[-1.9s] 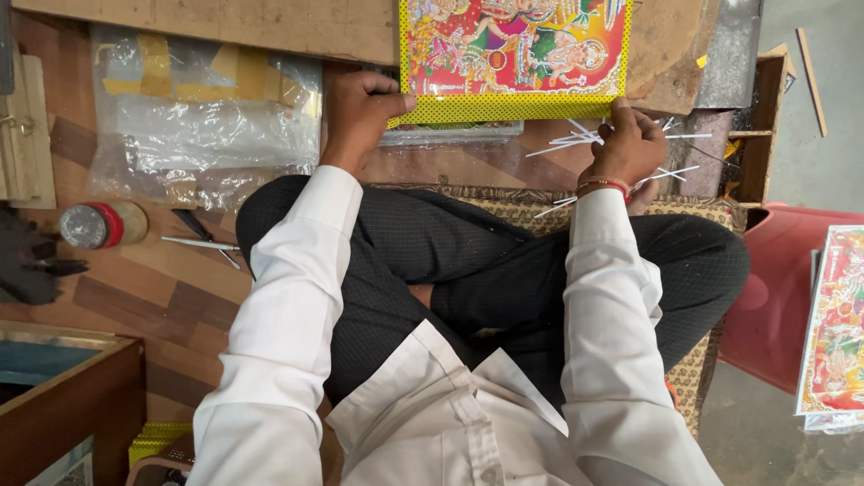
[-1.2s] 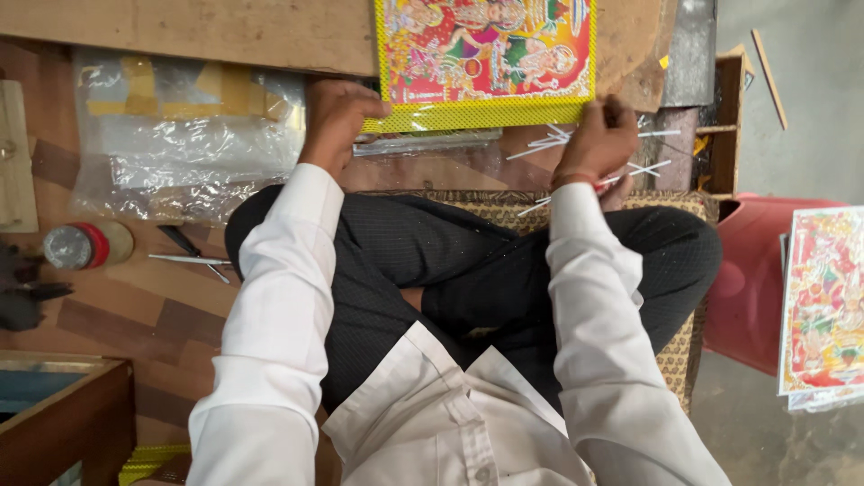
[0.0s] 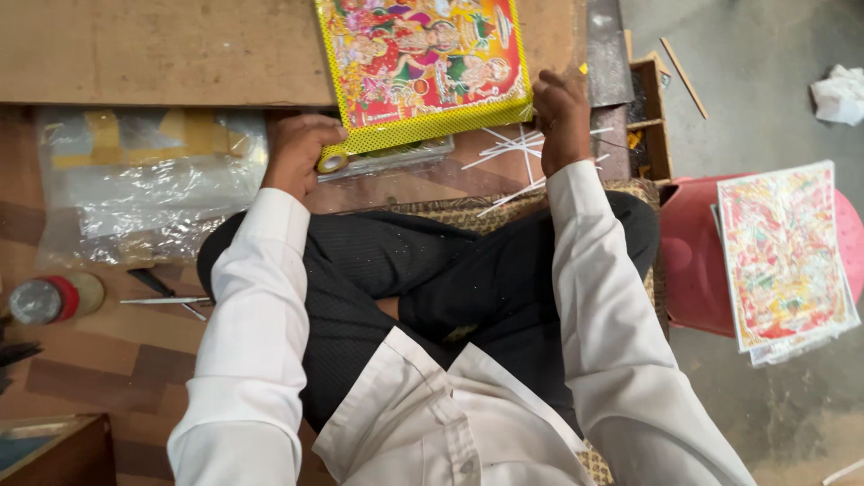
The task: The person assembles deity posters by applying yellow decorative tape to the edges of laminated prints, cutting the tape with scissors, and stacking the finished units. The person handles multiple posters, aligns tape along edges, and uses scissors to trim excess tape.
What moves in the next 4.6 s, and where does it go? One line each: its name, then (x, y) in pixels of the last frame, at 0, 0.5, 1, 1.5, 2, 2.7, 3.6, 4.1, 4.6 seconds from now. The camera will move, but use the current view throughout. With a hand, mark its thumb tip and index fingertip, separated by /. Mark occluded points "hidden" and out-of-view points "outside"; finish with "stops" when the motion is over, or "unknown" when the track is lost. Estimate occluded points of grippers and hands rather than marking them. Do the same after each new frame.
deity poster with yellow taped border: (424, 62) (434, 70) (436, 58) (433, 50) (430, 53) (430, 53) (430, 53) (527, 37) (531, 64)
yellow tape roll: (332, 161) (344, 163) (343, 158) hidden hidden hidden (237, 59) stops
orange-handled scissors: hidden hidden (629, 369) (412, 250) (379, 210) (379, 207) (614, 372) (603, 383) (603, 383)
left hand: (342, 131)/(342, 125) (351, 135)/(352, 131) (359, 130)/(358, 127) (362, 125)/(366, 105) (361, 120)/(361, 100) (357, 124)/(357, 99) (349, 89)/(326, 90) (478, 126)/(489, 137) (419, 53)/outside
right hand: (541, 89)/(544, 69) (612, 357)/(619, 347) (638, 364)/(644, 349) (426, 253)/(410, 254) (389, 213)/(379, 214) (383, 220)/(377, 210) (614, 379)/(631, 349) (499, 211)/(534, 158) (628, 113)/(632, 89)

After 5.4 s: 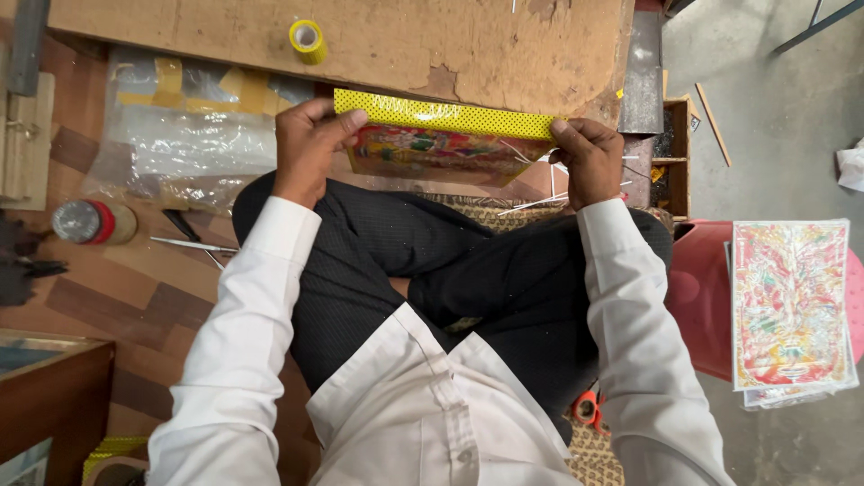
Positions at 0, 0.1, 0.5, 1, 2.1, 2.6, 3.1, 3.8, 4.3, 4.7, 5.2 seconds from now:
deity poster with yellow taped border: (445, 139) (443, 140) (449, 151) (436, 158) (383, 155) (446, 164) (443, 159) (444, 152) (481, 133) (447, 141) (476, 103)
left hand: (361, 112)/(358, 108) (359, 110)/(358, 111) (352, 115)/(348, 126) (359, 121)/(359, 139) (443, 170)/(448, 159) (430, 158)/(444, 152) (366, 142)/(358, 126) (357, 120)/(350, 104) outside outside outside
right hand: (559, 123)/(552, 128) (560, 127)/(555, 132) (560, 138)/(565, 154) (495, 150)/(525, 116) (455, 146)/(464, 149) (470, 171)/(462, 150) (541, 164)/(547, 151) (528, 155)/(549, 132) (581, 71)/(590, 28) (524, 99)/(521, 91) (599, 160)/(583, 155)

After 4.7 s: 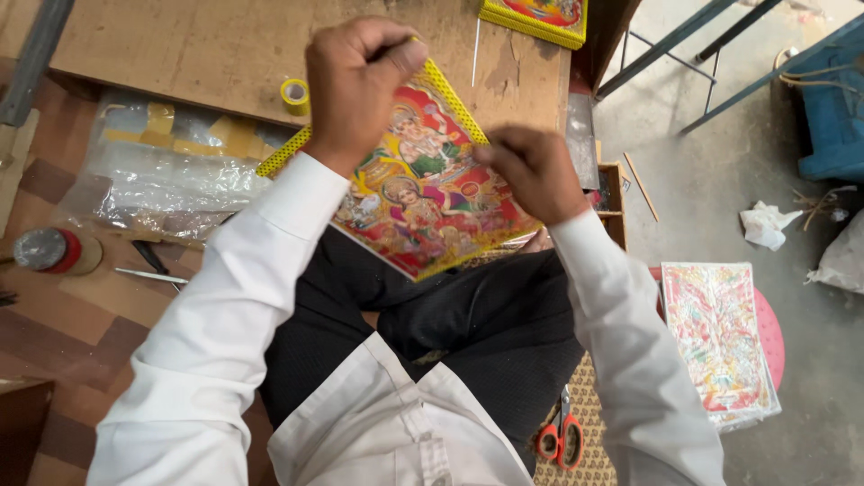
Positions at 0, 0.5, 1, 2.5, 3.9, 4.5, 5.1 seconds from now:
deity poster with yellow taped border: (416, 182) (440, 156) (424, 125) (416, 114) (417, 151) (416, 153) (422, 149)
yellow tape roll: (296, 96) (296, 96) (296, 96) (422, 204) (325, 188) (326, 192) hidden
left hand: (420, 49)/(415, 46) (339, 32)/(341, 32) (363, 164)/(338, 144) (418, 229)/(415, 213) (334, 183)/(324, 175) (334, 184)/(325, 177) (342, 181)/(329, 168)
right hand: (480, 153)/(477, 147) (545, 207)/(531, 203) (493, 186)/(487, 184) (436, 213)/(437, 207) (495, 195)/(494, 203) (496, 195)/(495, 202) (501, 190)/(502, 190)

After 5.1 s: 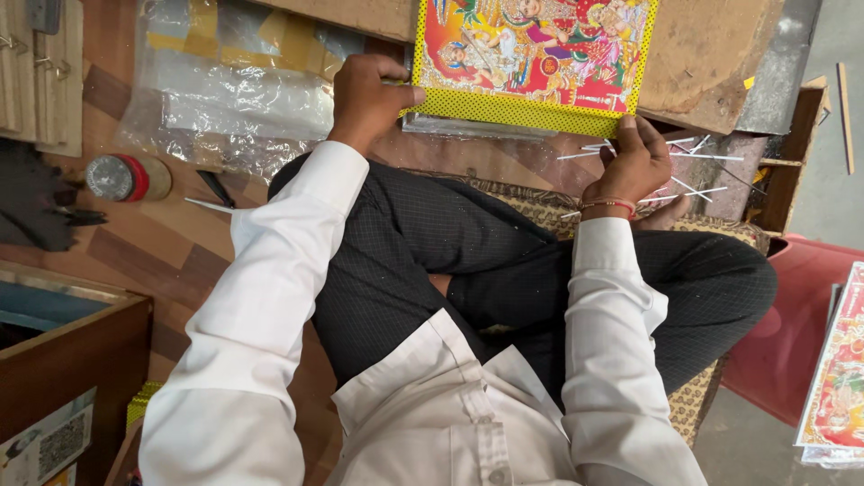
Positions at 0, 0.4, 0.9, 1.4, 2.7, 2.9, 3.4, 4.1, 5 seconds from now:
deity poster with yellow taped border: (531, 57) (528, 65) (530, 66) (528, 61) (531, 29) (533, 8) outside outside outside
yellow tape roll: hidden hidden hidden hidden hidden (386, 106) (433, 122) hidden (440, 111)
orange-handled scissors: (644, 424) (644, 424) (644, 424) (644, 424) (644, 424) (644, 424) (644, 424) (639, 409) (476, 189)
left hand: (420, 95)/(404, 76) (419, 93)/(408, 79) (417, 92)/(407, 80) (418, 87)/(409, 73) (410, 77)/(408, 77) (404, 77)/(404, 75) (452, 87)/(453, 82) (455, 83)/(456, 81) (452, 87)/(452, 89)
right hand: (630, 118)/(632, 117) (631, 118)/(632, 117) (630, 118)/(630, 118) (633, 118)/(632, 114) (604, 129)/(638, 98) (621, 113)/(643, 83) (791, 234)/(818, 233) (622, 409)/(656, 406) (486, 195)/(472, 194)

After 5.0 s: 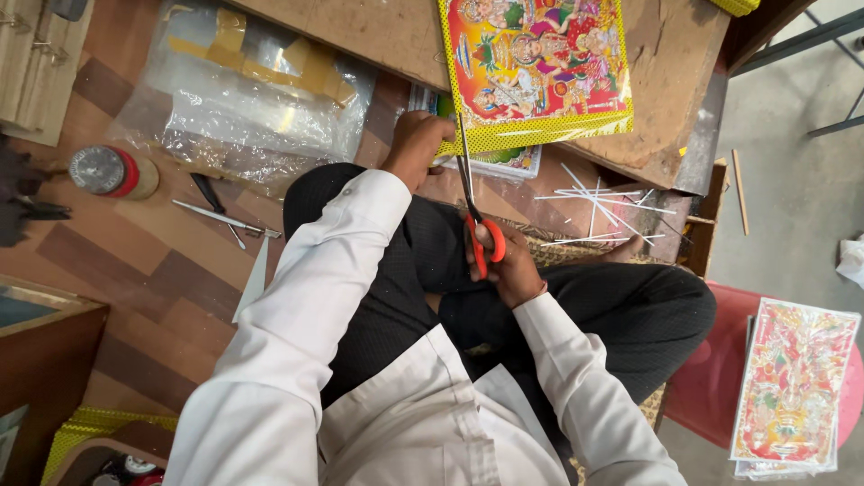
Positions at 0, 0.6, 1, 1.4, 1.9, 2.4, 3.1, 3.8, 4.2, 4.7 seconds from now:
deity poster with yellow taped border: (537, 62) (537, 62) (537, 62) (537, 62) (620, 83) (631, 100) (534, 165) (527, 177) (525, 195) (507, 189)
yellow tape roll: (444, 149) (441, 150) (397, 27) (385, 28) stops
orange-handled scissors: (477, 219) (474, 220) (542, 315) (588, 443) (609, 453) stops
left hand: (451, 130)/(449, 132) (445, 133)/(443, 136) (400, 47)/(388, 3) (438, 96)/(425, 94) (549, 144)/(557, 155) (566, 166)/(574, 181) (465, 124)/(459, 98) (456, 116)/(445, 129) (444, 140)/(433, 157) (452, 143)/(436, 165)
right hand: (482, 226)/(464, 226) (467, 234)/(464, 213) (552, 335)/(561, 292) (579, 446)/(607, 425) (554, 241)/(596, 207) (591, 198)/(581, 196) (632, 177)/(634, 168) (633, 176)/(627, 184) (629, 197)/(628, 204) (567, 185)/(583, 165)

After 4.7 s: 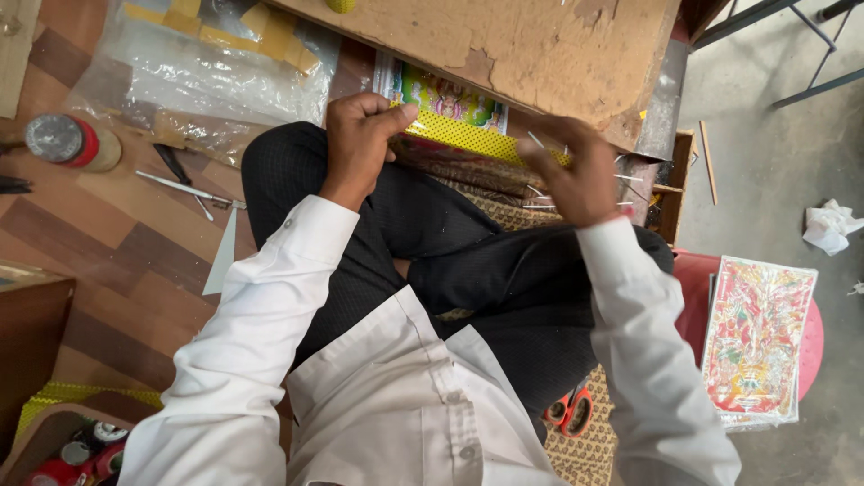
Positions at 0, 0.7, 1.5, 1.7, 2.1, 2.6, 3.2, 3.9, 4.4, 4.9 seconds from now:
deity poster with yellow taped border: (466, 149) (458, 156) (494, 167) (480, 163) (482, 150) (488, 147) (539, 159) (497, 126) (489, 151) (500, 171)
left hand: (413, 107)/(399, 130) (414, 95)/(412, 83) (483, 161)/(490, 155) (439, 139)/(441, 134) (430, 116)/(386, 76) (411, 83)/(403, 77) outside outside outside/(378, 1) (405, 2)/(416, 22)
right hand: (526, 145)/(543, 127) (494, 142)/(516, 155) (510, 178)/(507, 155) (540, 174)/(532, 155) (575, 161)/(580, 150) (578, 152)/(587, 139) (564, 106)/(589, 46) (579, 202)/(621, 175) (562, 205)/(596, 185) (585, 218)/(580, 208)

